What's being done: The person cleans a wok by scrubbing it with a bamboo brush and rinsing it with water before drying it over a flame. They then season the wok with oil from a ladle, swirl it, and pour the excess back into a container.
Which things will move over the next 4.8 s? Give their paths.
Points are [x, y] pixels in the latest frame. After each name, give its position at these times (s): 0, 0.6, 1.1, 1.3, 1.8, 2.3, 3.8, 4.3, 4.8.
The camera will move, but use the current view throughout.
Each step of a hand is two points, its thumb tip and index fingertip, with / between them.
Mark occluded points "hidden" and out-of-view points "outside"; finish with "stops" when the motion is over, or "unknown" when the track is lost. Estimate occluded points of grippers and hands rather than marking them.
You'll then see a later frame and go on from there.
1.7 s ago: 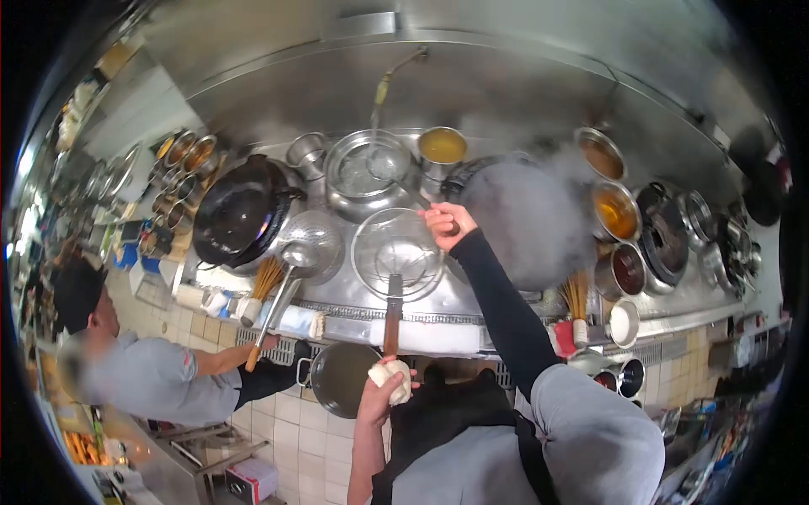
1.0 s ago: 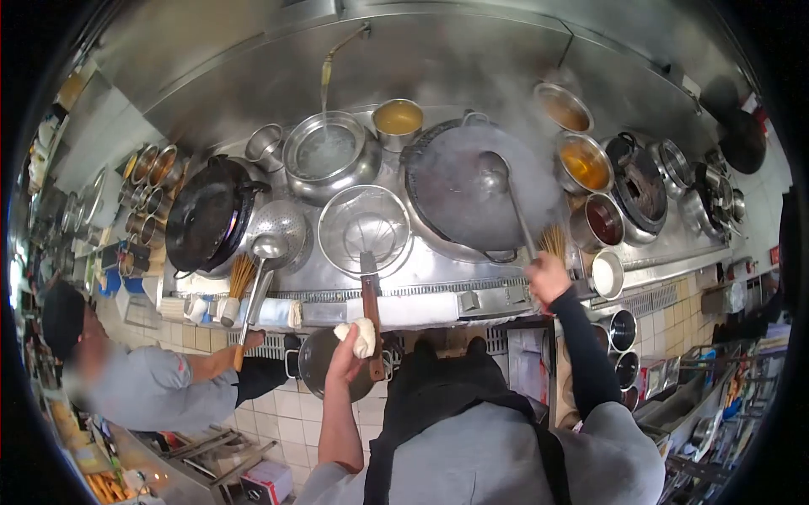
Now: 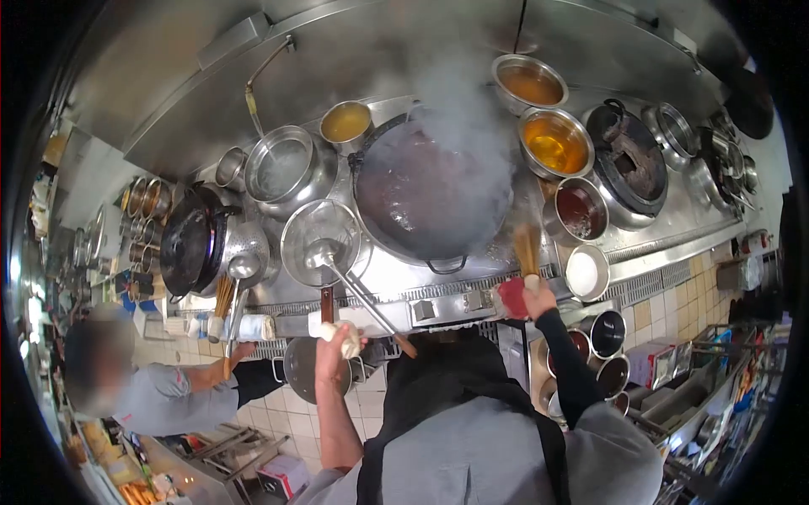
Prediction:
bamboo wok brush: [527, 255] [402, 175] [413, 226] [481, 208] [423, 237] [390, 174] [398, 241] [394, 193] [460, 151]
white folded cloth: [341, 337] [378, 348] [387, 343] [383, 354] [382, 354] [367, 358] [336, 338] [345, 341] [356, 349]
left hand: [344, 327]/[348, 325] [384, 341]/[375, 330] [396, 337]/[388, 327] [391, 345]/[382, 335] [390, 346]/[382, 335] [374, 348]/[366, 338] [344, 334]/[341, 320] [354, 337]/[356, 328] [365, 348]/[366, 339]
right hand: [526, 292]/[542, 274] [424, 205]/[426, 189] [440, 247]/[435, 228] [504, 223]/[494, 209] [453, 252]/[444, 232] [417, 207]/[420, 189] [446, 259]/[448, 244] [412, 219]/[421, 212] [480, 179]/[482, 175]

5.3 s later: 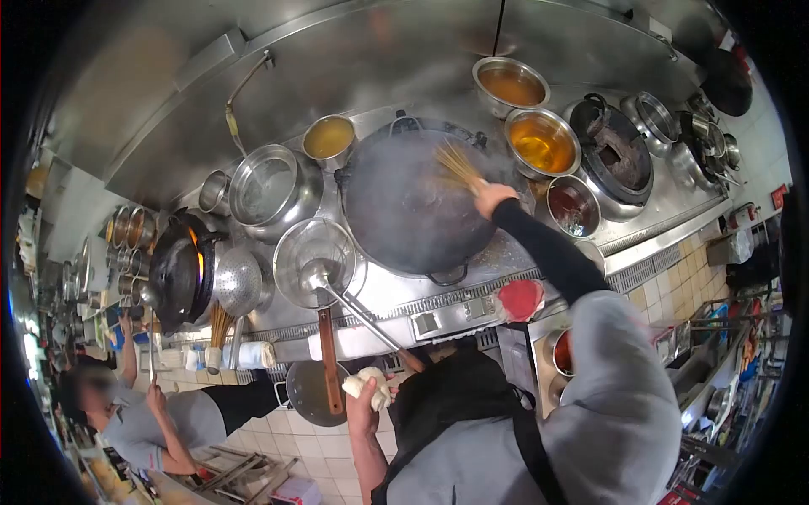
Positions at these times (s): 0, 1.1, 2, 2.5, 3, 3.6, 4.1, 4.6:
large black wok: [421, 202] [425, 203] [441, 220] [459, 202] [418, 227] [390, 240] [420, 209] [419, 202]
bamboo wok brush: [463, 169] [534, 278] [537, 272] [518, 255] [491, 294] [509, 286] [546, 215] [457, 208]
white folded cloth: [368, 385] [437, 283] [399, 289] [412, 260] [343, 286] [317, 293] [416, 287] [436, 281]
left hand: [374, 379]/[377, 371] [445, 273]/[446, 276] [415, 289]/[412, 290] [430, 269]/[411, 263] [364, 292]/[339, 274] [328, 294]/[324, 291] [423, 276]/[427, 282] [443, 270]/[447, 275]
right hand: [473, 203]/[475, 193] [544, 308]/[544, 294] [549, 277]/[537, 283] [518, 268]/[511, 269] [499, 303]/[491, 306] [519, 295]/[510, 302] [556, 272]/[545, 254] [473, 212]/[472, 201]

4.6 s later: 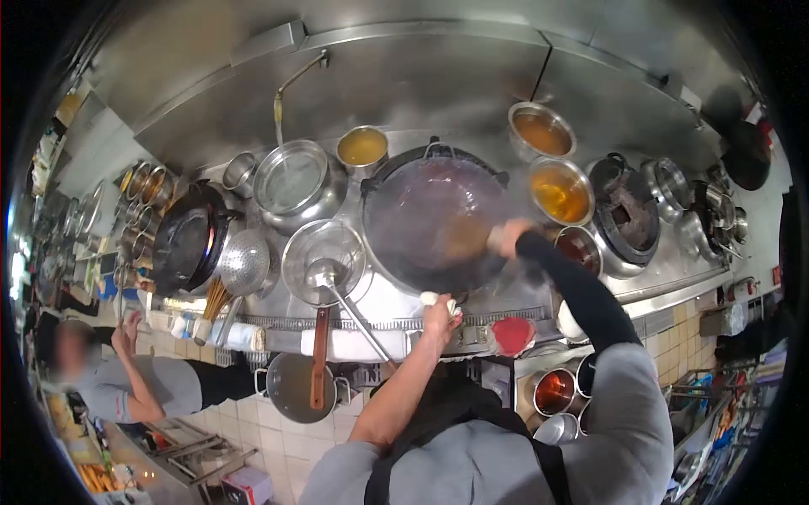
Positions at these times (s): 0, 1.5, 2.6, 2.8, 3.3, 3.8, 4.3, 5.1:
large black wok: [437, 225] [446, 228] [438, 246] [446, 235] [443, 232] [438, 227] [373, 243] [432, 236]
bamboo wok brush: [471, 237] [488, 181] [522, 299] stops
long steel ladle: [350, 311] [350, 311] [349, 310] [345, 318] [422, 241] [567, 225] [500, 212] [403, 134]
white folded cloth: [439, 302] [440, 304] [389, 307] [418, 302] [396, 353] [418, 296] [333, 314] [393, 301]
left hand: [447, 293]/[449, 298] [446, 295]/[448, 299] [400, 302]/[400, 304] [423, 290]/[427, 299] [393, 340]/[409, 345] [427, 289]/[426, 292] [342, 312]/[337, 309] [407, 299]/[406, 300]
right hand: [487, 244]/[487, 234] [493, 221]/[501, 209] [407, 387]/[412, 380] [375, 382]/[371, 373] [458, 349]/[454, 344] [564, 259]/[563, 267] [504, 288]/[504, 293] [423, 197]/[408, 204]

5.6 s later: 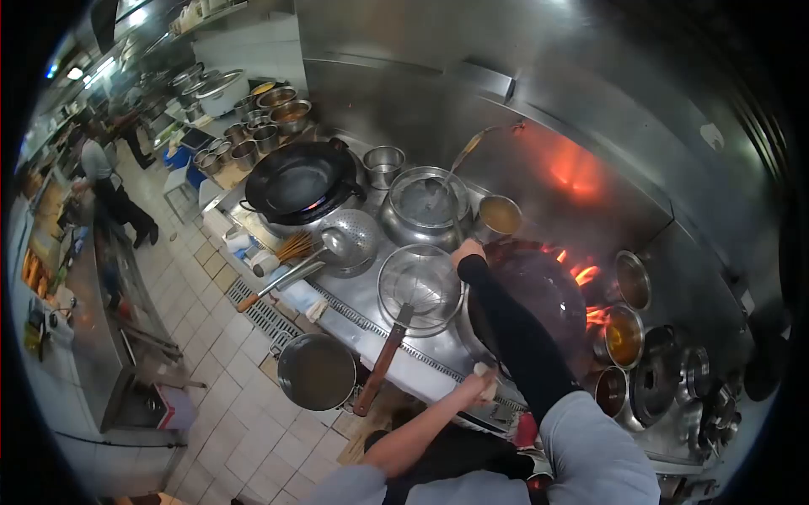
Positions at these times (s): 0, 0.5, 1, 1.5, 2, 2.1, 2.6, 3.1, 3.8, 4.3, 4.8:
bamboo wok brush: [561, 403] [561, 403] [561, 403] [561, 403] [561, 403] [561, 403] [561, 403] [561, 403] [587, 367] [532, 327] [607, 296]
long steel ladle: [453, 217] [471, 231] [553, 318] [535, 248] [439, 221] [437, 221] [538, 280] [520, 350] [512, 350] [507, 358] [503, 346]
white folded cloth: [485, 376] [378, 375] [384, 365] [368, 382] [312, 396] [314, 398] [373, 363] [491, 376] [512, 380] [504, 372] [497, 400]
left hand: [496, 372]/[495, 383] [389, 372]/[377, 368] [391, 360]/[394, 365] [373, 373]/[377, 376] [317, 387]/[320, 385] [320, 389]/[322, 386] [378, 354]/[389, 352] [480, 356]/[508, 370] [520, 371]/[516, 383] [497, 352]/[515, 365] [507, 410]/[490, 392]
right hand: [456, 248]/[462, 251] [488, 250]/[474, 253] [577, 344]/[566, 348] [523, 318]/[527, 314] [447, 232]/[450, 237] [455, 232]/[454, 237] [559, 313]/[546, 315] [532, 386]/[524, 396] [577, 402]/[585, 387] [560, 333]/[560, 326] [621, 321]/[623, 313]

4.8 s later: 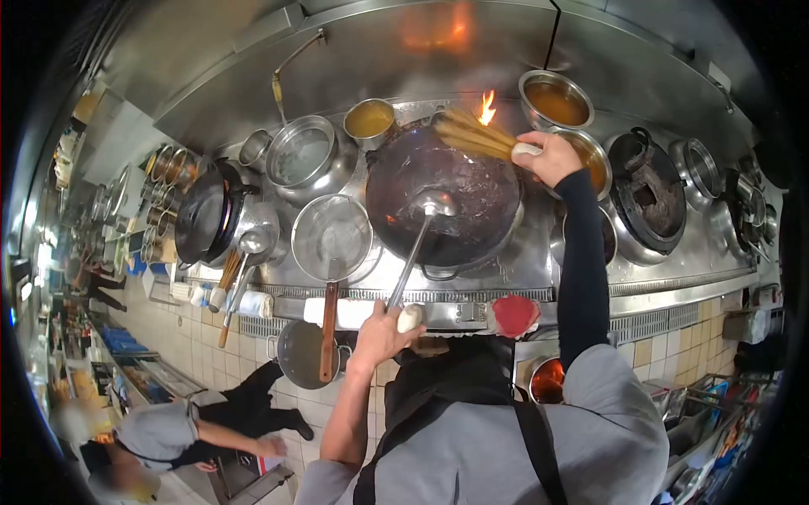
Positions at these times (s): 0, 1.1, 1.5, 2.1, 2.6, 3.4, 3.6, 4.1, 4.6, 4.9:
large black wok: [442, 196] [442, 196] [442, 196] [442, 196] [442, 196] [442, 196] [442, 202] [433, 231] [453, 208] [468, 212]
bamboo wok brush: [483, 138] [383, 216] [364, 199] [403, 185] [427, 158] [553, 244] [549, 311] [601, 321] [576, 301] [555, 286]
long steel ladle: [415, 250] [340, 289] [347, 295] [346, 294] [351, 304] stops
white folded cloth: [410, 318] [357, 339] [356, 355] [344, 353] [327, 363] [434, 285] [429, 277] [387, 299] [394, 258] [402, 282]
left hand: [422, 326]/[402, 311] [370, 340]/[359, 338] [366, 352]/[350, 350] [357, 349]/[351, 340] [337, 358]/[335, 350] [430, 264]/[438, 273] [438, 269]/[439, 272] [399, 297]/[401, 300] [406, 274]/[400, 265] [415, 291]/[398, 268]
right hand: [514, 159]/[518, 147] [431, 230]/[436, 223] [407, 233]/[410, 218] [467, 205]/[471, 197] [485, 195]/[488, 187] [555, 259]/[566, 240] [537, 312]/[545, 303] [551, 310]/[547, 304] [521, 276]/[513, 278] [497, 272]/[492, 273]

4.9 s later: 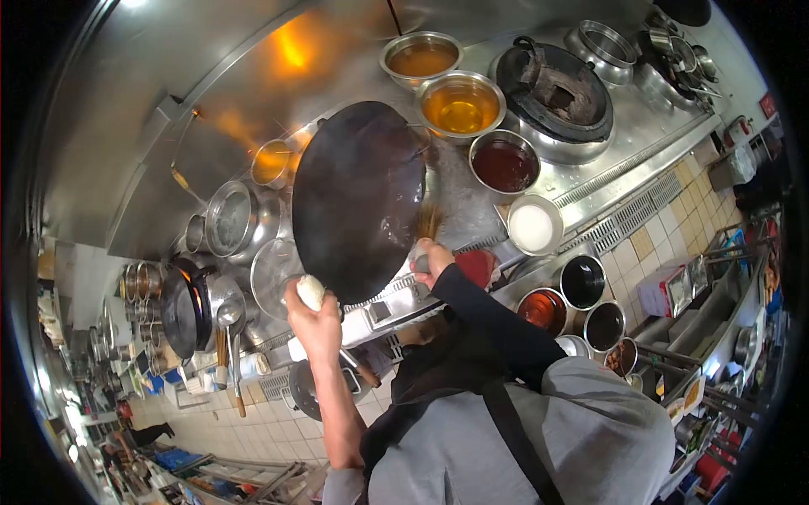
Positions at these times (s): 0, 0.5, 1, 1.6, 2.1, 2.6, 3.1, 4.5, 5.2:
large black wok: [359, 202] [333, 246] [355, 196] [354, 197] [350, 197] [353, 199] [353, 199] [353, 199] [363, 249]
bamboo wok brush: [427, 231] [458, 242] [358, 171] [315, 217] [315, 232] [347, 242] [364, 217] [429, 152] [468, 211]
long steel ladle: [344, 352] [344, 352] [344, 352] [344, 352] [344, 352] [300, 325] [302, 321] [319, 330] [319, 330]
white folded cloth: [311, 292] [282, 317] [366, 270] [382, 276] [373, 275] [344, 363] [341, 364] [382, 277] [367, 342]
left hand: [324, 294]/[304, 281] [296, 311]/[291, 308] [369, 259]/[377, 263] [373, 260]/[380, 264] [368, 261]/[380, 270] [347, 354]/[350, 350] [351, 360]/[340, 349] [364, 257]/[382, 264] [367, 325]/[374, 328]
right hand: [422, 241]/[420, 244] [476, 256]/[467, 251] [391, 213]/[397, 191] [346, 227]/[353, 224] [345, 228]/[350, 219] [365, 214]/[381, 206] [370, 203]/[376, 200] [448, 195]/[448, 193] [480, 248]/[480, 248]

